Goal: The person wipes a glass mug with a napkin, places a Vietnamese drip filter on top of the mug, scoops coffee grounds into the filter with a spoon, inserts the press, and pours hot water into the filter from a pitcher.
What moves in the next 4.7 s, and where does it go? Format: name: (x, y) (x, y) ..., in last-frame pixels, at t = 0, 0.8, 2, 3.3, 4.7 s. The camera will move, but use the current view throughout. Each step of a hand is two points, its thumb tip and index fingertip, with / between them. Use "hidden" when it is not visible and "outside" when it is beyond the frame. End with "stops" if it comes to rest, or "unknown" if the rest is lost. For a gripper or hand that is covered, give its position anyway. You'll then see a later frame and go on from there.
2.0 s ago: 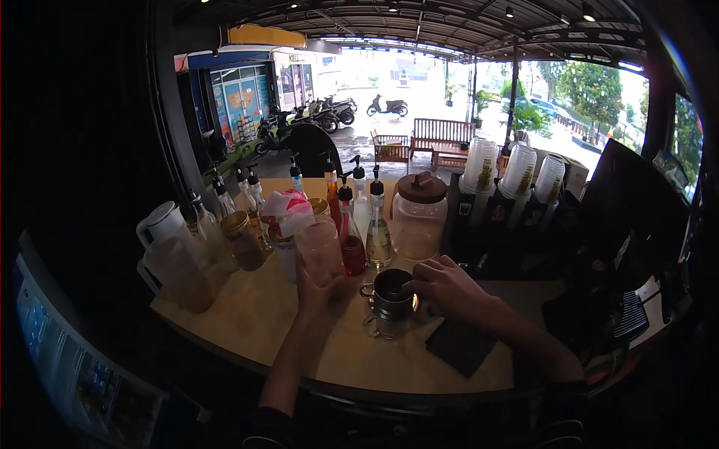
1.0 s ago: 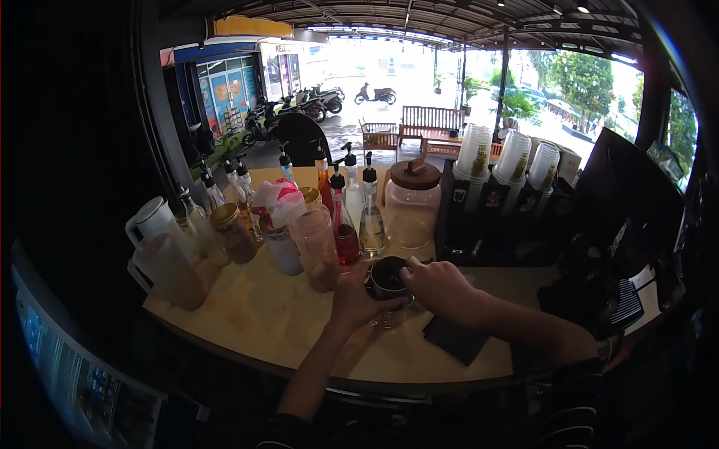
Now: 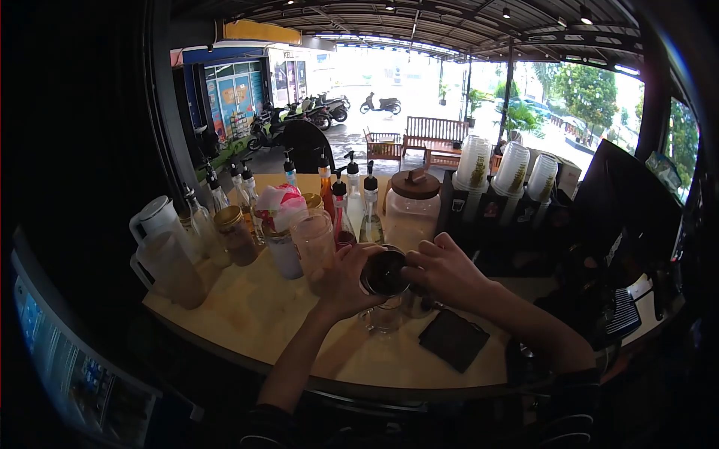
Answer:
right hand: (418, 284)/(409, 274) (417, 285)/(410, 279) (421, 287)/(423, 280) (424, 284)/(419, 269) (413, 280)/(409, 275)

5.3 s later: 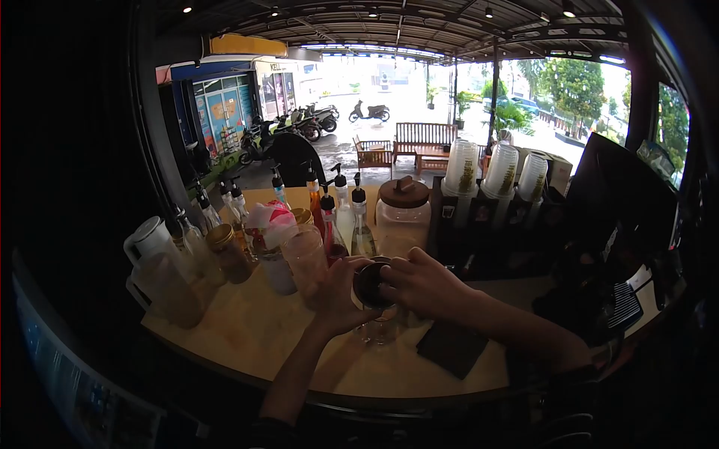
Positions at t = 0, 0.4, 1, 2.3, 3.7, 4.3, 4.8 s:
metal Vietnamese drip filter: (372, 284) (371, 281) (374, 284) (377, 287) (380, 292) stops
metal spoon: hidden (381, 277) hidden hidden hidden (393, 281) (394, 287)
left hand: (381, 308)/(370, 262) (385, 304)/(362, 262) (381, 306)/(370, 263) (382, 309)/(372, 260) (388, 314)/(370, 273) (393, 317)/(369, 275) (399, 316)/(372, 273)
right hand: (399, 297)/(392, 292) (400, 300)/(397, 291) (404, 290)/(395, 282) (405, 283)/(399, 282) (412, 297)/(400, 292) (413, 286)/(405, 276) (411, 301)/(410, 294)

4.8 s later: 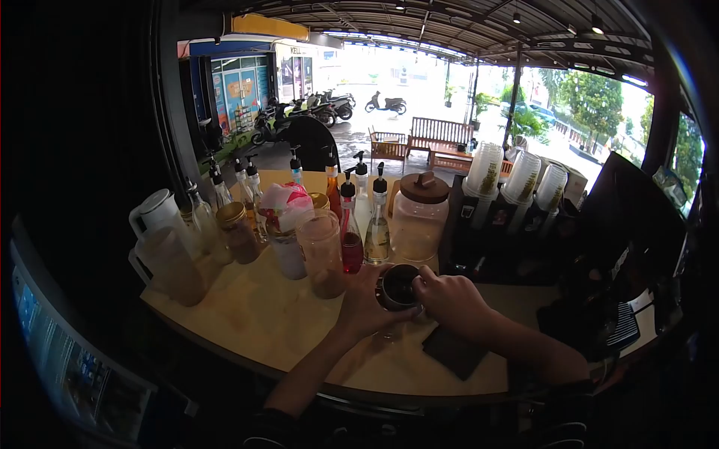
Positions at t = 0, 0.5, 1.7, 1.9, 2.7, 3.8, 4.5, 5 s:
metal spoon: (412, 282) (418, 280) (415, 277) (413, 282) (409, 282) (402, 278) (375, 271) (368, 269)
small steel pitcher: (426, 310) (426, 310) (426, 310) (426, 310) (426, 310) (426, 310) (433, 296) (445, 257)
left hand: (414, 311)/(391, 266) (408, 297)/(394, 253) (407, 302)/(389, 257) (408, 303)/(388, 258) (400, 306)/(391, 256) (405, 280)/(399, 270) (368, 263)/(368, 262) (360, 264)/(361, 262)
right hand: (427, 298)/(428, 291) (434, 305)/(428, 285) (432, 301)/(428, 286) (430, 304)/(423, 286) (430, 293)/(421, 284) (415, 281)/(412, 271) (450, 297)/(448, 305) (463, 244)/(471, 248)

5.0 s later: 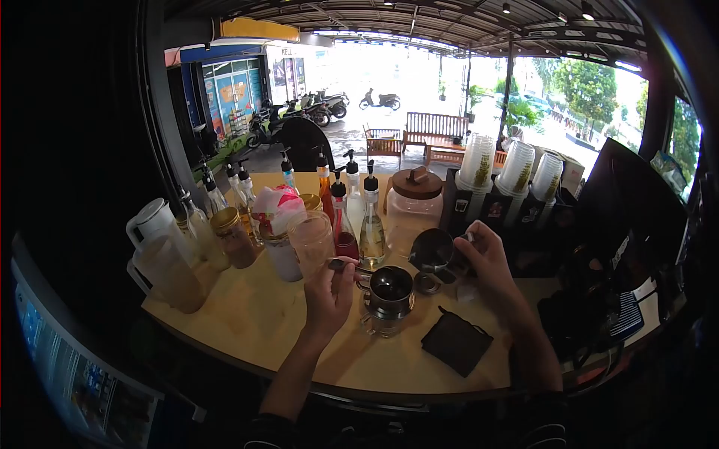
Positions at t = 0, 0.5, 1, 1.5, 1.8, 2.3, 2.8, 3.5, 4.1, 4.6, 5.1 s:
small steel pitcher: (437, 255) (413, 249) (412, 250) (417, 251) (419, 253) (418, 254) (410, 250) (424, 242) (415, 246) (444, 276) (425, 295)
left hand: (351, 265)/(352, 263) (354, 269)/(356, 265) (357, 270)/(358, 267) (355, 269)/(357, 266) (354, 269)/(356, 267) (352, 268)/(353, 264) (335, 263)/(336, 259) (339, 266)/(341, 261) (347, 268)/(348, 262) (343, 270)/(344, 263) (366, 272)/(369, 269)
right hand: (455, 240)/(465, 244) (425, 235)/(433, 229) (420, 236)/(432, 230) (424, 237)/(437, 232) (426, 238)/(438, 233) (424, 240)/(436, 233) (415, 237)/(429, 228) (428, 231)/(442, 221) (421, 232)/(437, 224) (458, 257)/(467, 262) (442, 285)/(445, 291)

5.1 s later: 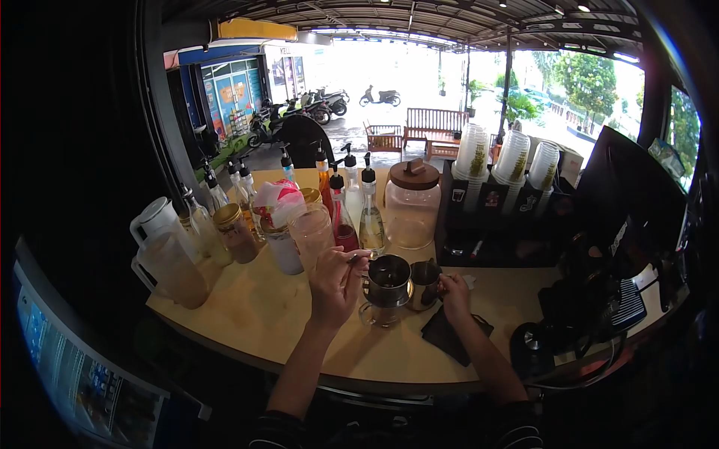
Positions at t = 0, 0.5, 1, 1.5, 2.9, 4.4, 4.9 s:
metal Vietnamese drip filter: (388, 282) (388, 282) (386, 276) (385, 275) (384, 254) (386, 253) (377, 250)
metal spoon: (366, 259) (387, 259) (401, 267) (398, 266) (403, 257) (402, 248) (396, 246)
left hand: (361, 258)/(365, 255) (396, 278)/(397, 267) (395, 300)/(375, 263) (395, 300)/(373, 265) (384, 282)/(390, 232) (385, 282)/(387, 230) (385, 277)/(373, 227)
right hand: (441, 274)/(444, 280) (399, 282)/(391, 259) (405, 270)/(404, 263) (405, 274)/(402, 266) (413, 264)/(409, 259) (409, 251)/(404, 248) (404, 252)/(399, 247)

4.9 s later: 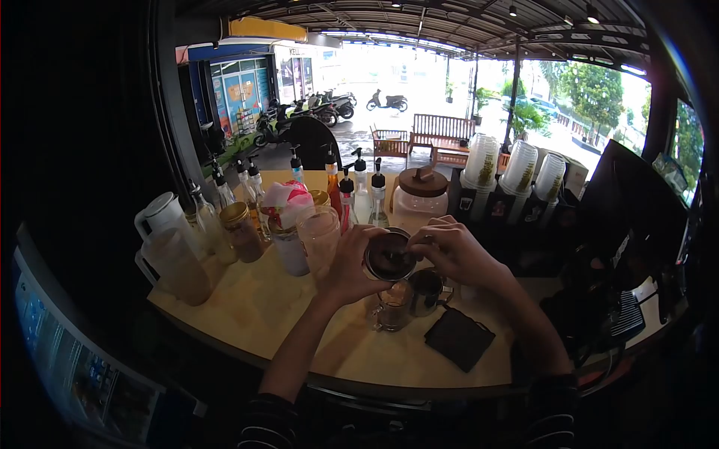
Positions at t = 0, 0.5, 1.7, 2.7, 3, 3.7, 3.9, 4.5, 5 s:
metal Vietnamese drip filter: (390, 255) (394, 256) (389, 260) (396, 271) (395, 268) (394, 274) (396, 274) (398, 271) (397, 267)
metal spoon: (407, 251) (407, 252) (407, 263) (412, 253) (410, 250) (418, 259) (414, 268) stops
left hand: (393, 281)/(383, 232) (396, 283)/(387, 233) (400, 283)/(382, 238) (396, 295)/(396, 245) (396, 294)/(395, 243) (402, 295)/(385, 250) (403, 294)/(390, 251) (404, 295)/(391, 247) (404, 294)/(393, 243)
right hand: (414, 257)/(410, 253) (410, 252)/(405, 251) (412, 275)/(408, 266) (411, 262)/(407, 260) (410, 259)/(406, 258) (438, 246)/(435, 250) (422, 270)/(422, 262) stops

